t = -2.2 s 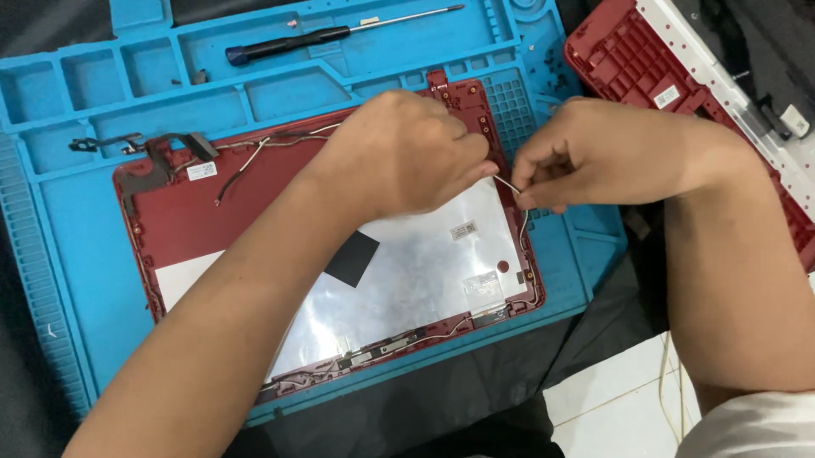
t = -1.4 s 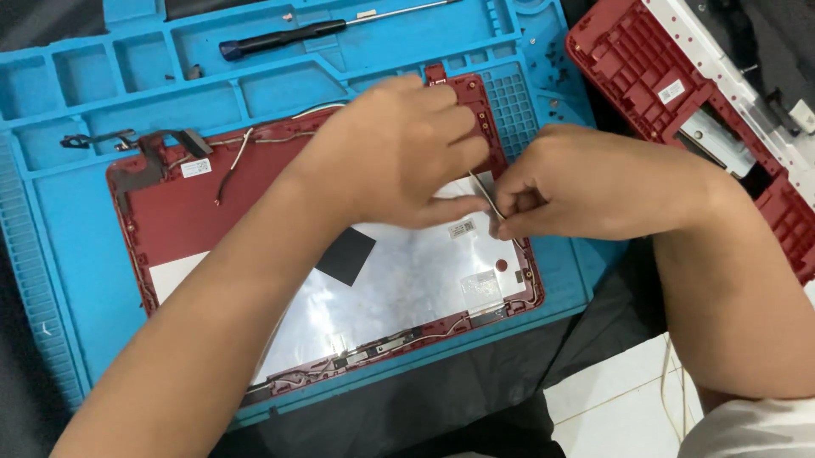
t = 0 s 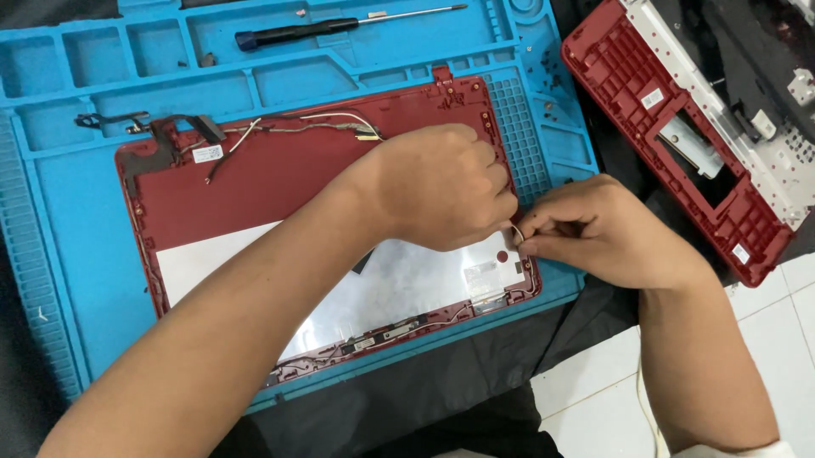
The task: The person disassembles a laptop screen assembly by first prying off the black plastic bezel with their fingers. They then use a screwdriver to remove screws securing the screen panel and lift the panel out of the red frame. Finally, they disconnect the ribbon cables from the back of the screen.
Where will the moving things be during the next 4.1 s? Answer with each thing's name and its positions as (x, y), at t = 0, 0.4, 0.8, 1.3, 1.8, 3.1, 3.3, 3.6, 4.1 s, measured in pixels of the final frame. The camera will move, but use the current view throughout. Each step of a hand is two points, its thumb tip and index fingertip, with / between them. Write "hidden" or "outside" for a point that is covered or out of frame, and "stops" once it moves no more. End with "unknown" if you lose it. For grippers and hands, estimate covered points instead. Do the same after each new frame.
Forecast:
thin white antenna cable: (518, 232) (520, 227) (516, 223) (524, 217) (528, 219) (526, 232) (524, 229) (525, 228) (529, 206)
left hand: (493, 218)/(464, 204) (493, 218)/(470, 202) (496, 209)/(476, 198) (492, 204)/(480, 194) (503, 217)/(477, 197) (497, 200)/(476, 195) (495, 195)/(479, 190) (491, 194)/(479, 189) (488, 170)/(474, 167)
right hand: (527, 250)/(524, 240) (531, 246)/(529, 237) (522, 244)/(520, 235) (529, 237)/(535, 231) (540, 246)/(540, 238) (534, 280)/(553, 256) (557, 293)/(531, 277) (573, 307)/(541, 286) (529, 293)/(515, 275)

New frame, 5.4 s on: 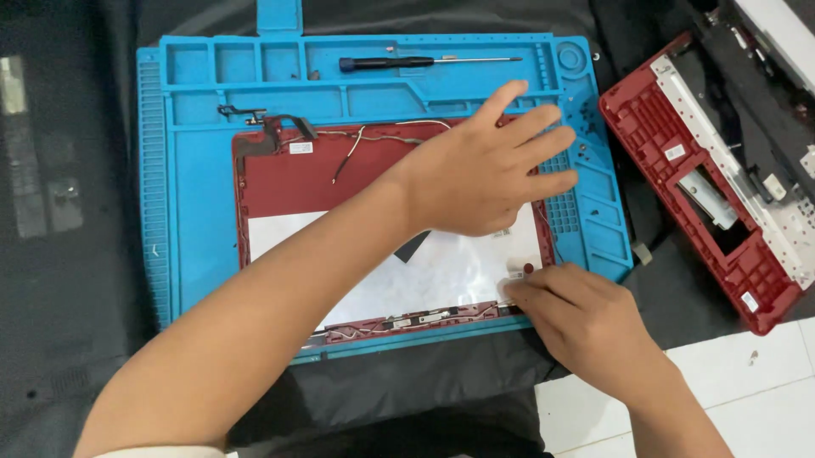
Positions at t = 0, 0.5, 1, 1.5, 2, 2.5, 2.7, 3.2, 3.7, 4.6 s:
thin white antenna cable: (548, 229) (544, 216) (544, 223) (537, 223) (516, 221) (518, 220) (516, 220) (504, 227) (499, 223) (488, 218)
left hand: (517, 200)/(566, 176) (447, 349)/(450, 308) (417, 331)/(436, 306) (400, 332)/(407, 316) (385, 332)/(384, 329) (375, 329)/(379, 329) (374, 329)/(376, 329) (371, 325)/(375, 326) (376, 321)/(380, 322) (377, 320)/(371, 324)
right hand: (527, 309)/(512, 288) (520, 301)/(522, 289) (498, 314)/(497, 297) (490, 324)/(476, 303) (445, 307)/(442, 297) (438, 312)/(438, 303) (443, 313)/(442, 303) (433, 327)/(423, 316) (419, 311)/(415, 303) (422, 322)/(420, 307)

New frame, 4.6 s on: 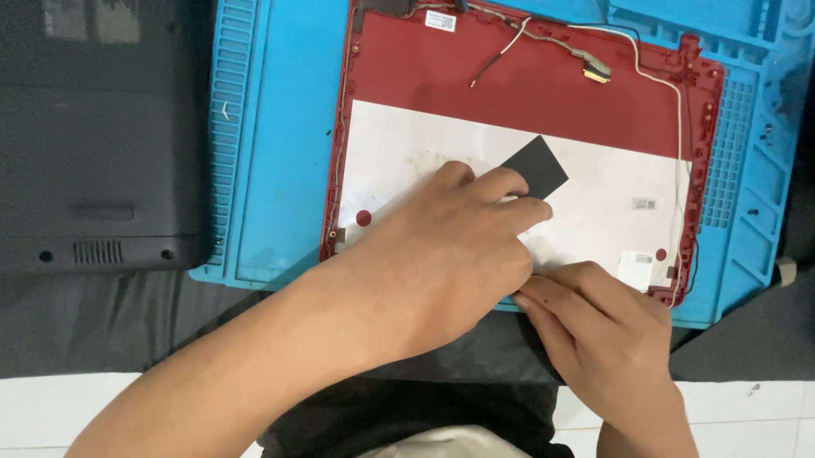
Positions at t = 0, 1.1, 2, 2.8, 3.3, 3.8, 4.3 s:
thin white antenna cable: (678, 210) (699, 216) (673, 206) (648, 204) (632, 205) (615, 204) (607, 213)
left hand: (497, 285)/(482, 285) (482, 266)/(494, 258) (464, 262)/(468, 254) (412, 233)/(427, 210) (420, 248)/(425, 222) (418, 230)/(422, 219) (410, 251)/(422, 215)
right hand: (523, 296)/(534, 280) (523, 284)/(516, 263) (487, 272)/(497, 262) (493, 283)/(502, 277) (477, 285)/(483, 271) (478, 255)/(486, 259) (457, 309)/(457, 267)

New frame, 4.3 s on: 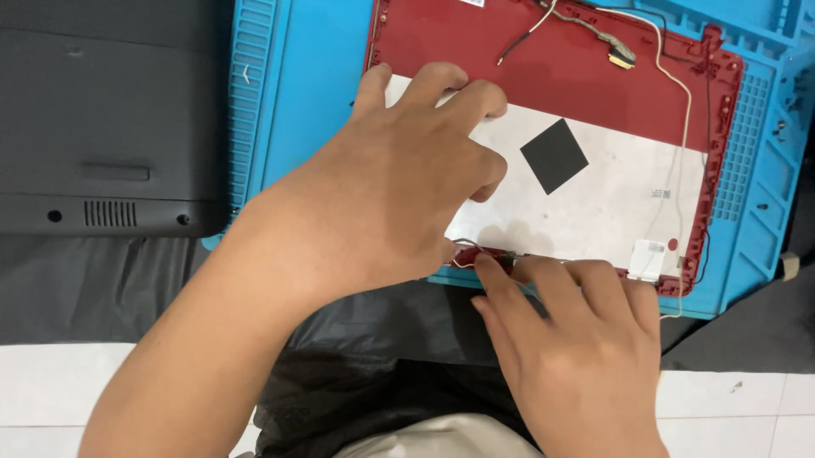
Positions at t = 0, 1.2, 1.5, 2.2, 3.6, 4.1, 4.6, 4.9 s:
thin white antenna cable: (678, 210) (667, 202) (670, 205) (683, 210) (608, 313) stops
left hand: (441, 238)/(460, 201) (412, 212)/(448, 157) (400, 208)/(450, 156) (414, 199)/(458, 160) (468, 99)/outside (501, 153)/outside (498, 159)/(478, 6) (498, 163)/(478, 12)
right hand: (484, 300)/(489, 257) (468, 257)/(472, 250) (465, 237)/(472, 227) (476, 274)/(482, 262) outside outside outside outside

